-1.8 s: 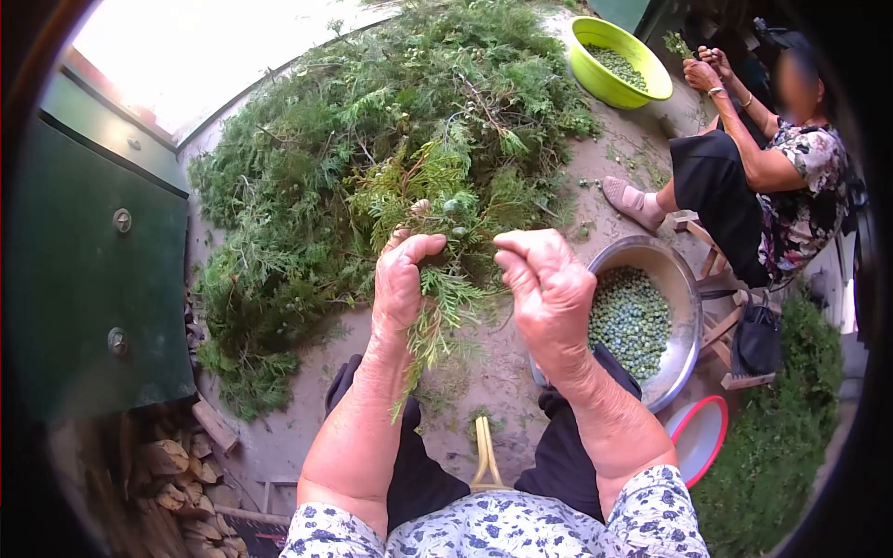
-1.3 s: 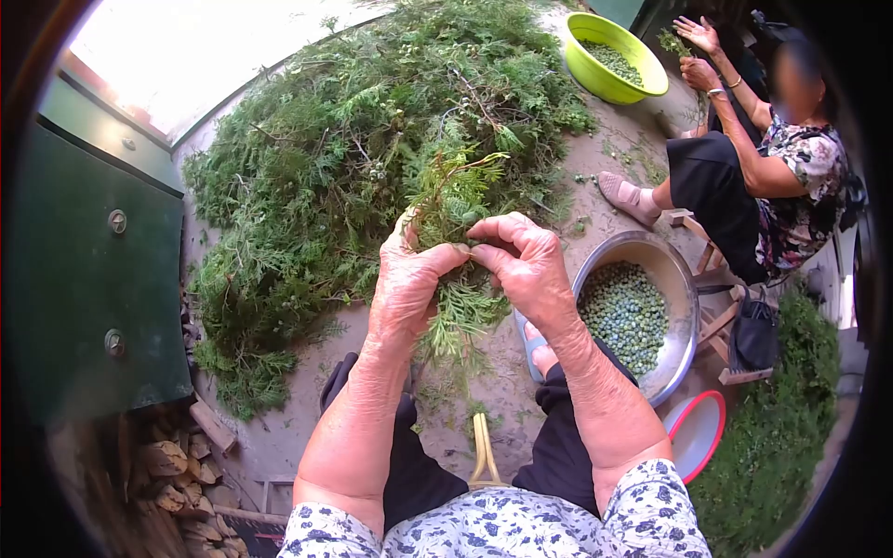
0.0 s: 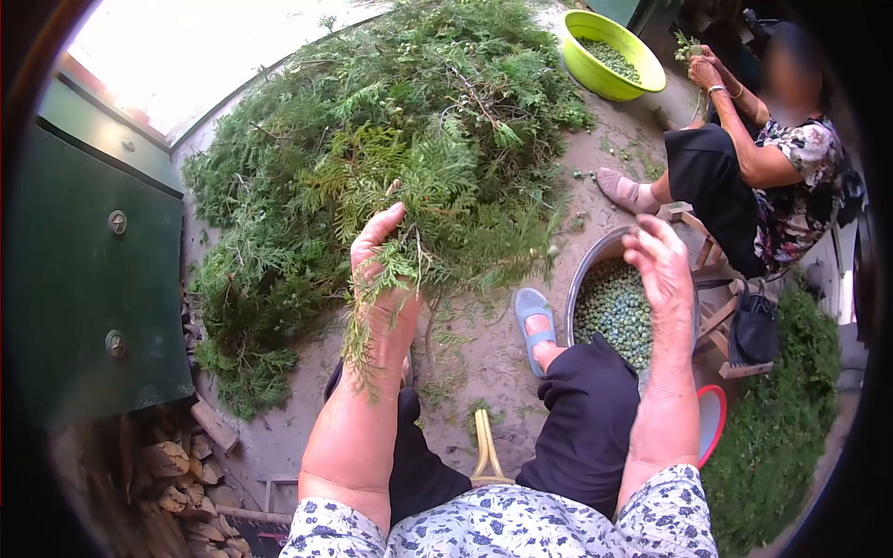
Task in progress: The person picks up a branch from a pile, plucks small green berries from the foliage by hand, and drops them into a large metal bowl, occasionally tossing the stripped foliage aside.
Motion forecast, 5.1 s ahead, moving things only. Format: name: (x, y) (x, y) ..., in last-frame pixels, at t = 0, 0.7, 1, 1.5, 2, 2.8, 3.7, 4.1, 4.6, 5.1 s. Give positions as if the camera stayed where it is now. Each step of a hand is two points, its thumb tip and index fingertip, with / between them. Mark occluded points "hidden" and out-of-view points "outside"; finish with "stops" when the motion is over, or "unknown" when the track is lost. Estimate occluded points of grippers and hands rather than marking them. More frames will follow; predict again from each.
green cypress branch: (426, 223) (435, 229) (430, 223) (459, 206) (471, 201) (444, 207) (473, 252) (477, 245) stops
left hand: (399, 206)/(412, 195) (372, 213)/(396, 199) (375, 206)/(395, 183) (448, 229)/(427, 182) (451, 217)/(436, 193) (440, 204)/(438, 196) (495, 263)/(492, 233) (497, 257)/(492, 225) (486, 246)/(482, 221) (492, 248)/(489, 225)
right hand: (643, 231)/(637, 221) (511, 279)/(501, 275) (513, 236)/(506, 236) (554, 215)/(550, 208) (526, 229)/(532, 215) (442, 338)/(437, 298) (491, 231)/(494, 211) (506, 213)/(510, 206) (534, 198)/(534, 193) (481, 234)/(492, 217)

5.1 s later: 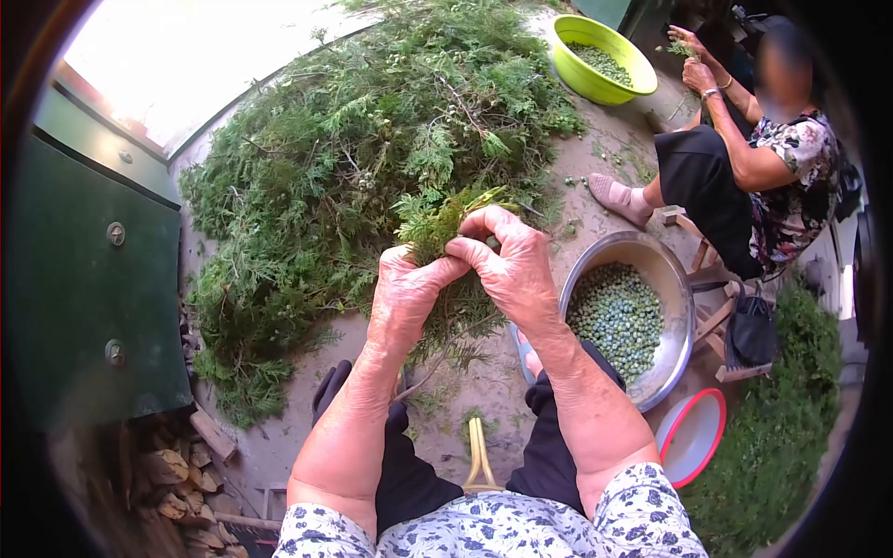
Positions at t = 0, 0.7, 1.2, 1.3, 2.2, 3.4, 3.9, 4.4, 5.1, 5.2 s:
green cypress branch: (453, 251) (466, 257) (467, 259) (465, 259) (405, 402) (392, 465) (369, 432) (579, 328) (714, 349) (584, 459)
left hand: (467, 259)/(464, 236) (461, 265)/(458, 240) (468, 274)/(467, 245) (466, 272)/(464, 242) (374, 403)/(376, 373) (315, 448)/(344, 436) (289, 432)/(320, 413) (292, 390)/(296, 377) (368, 393)/(374, 379) (376, 396)/(381, 382)
right hand: (457, 245)/(468, 228) (551, 183)/(536, 183) (492, 239)/(486, 223) (493, 239)/(489, 223) (657, 307)/(654, 284) (560, 431)/(544, 422) (481, 457)/(482, 444) (594, 425)/(578, 429) (692, 412)/(679, 424) (625, 481)/(625, 482)

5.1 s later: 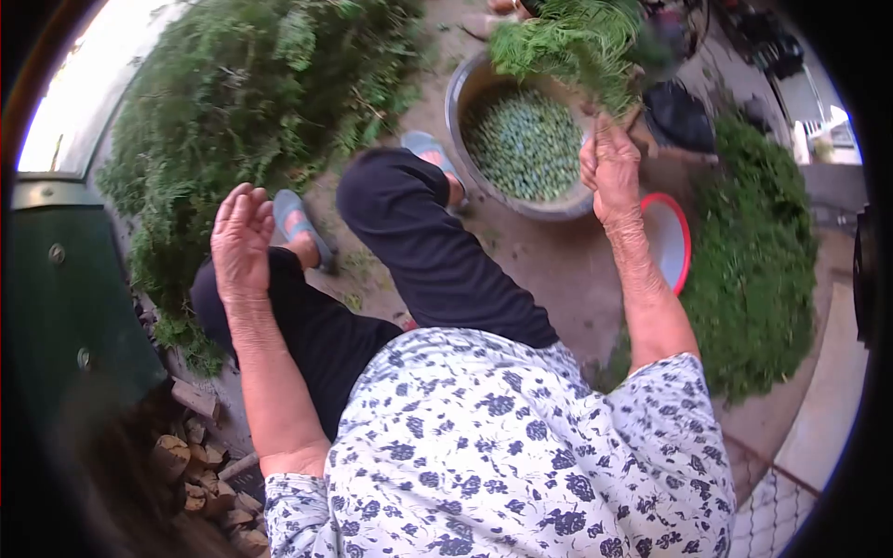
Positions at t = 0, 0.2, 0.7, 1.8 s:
green cypress branch: (579, 45) (516, 242) (557, 150) (609, 382)
left hand: (241, 199)/(246, 187) (254, 206)/(258, 196) (275, 203)/(278, 197) (298, 198)/(301, 195)
right hand: (598, 124)/(589, 141) (576, 258)/(578, 262) (572, 231)/(568, 230) (609, 335)/(609, 336)

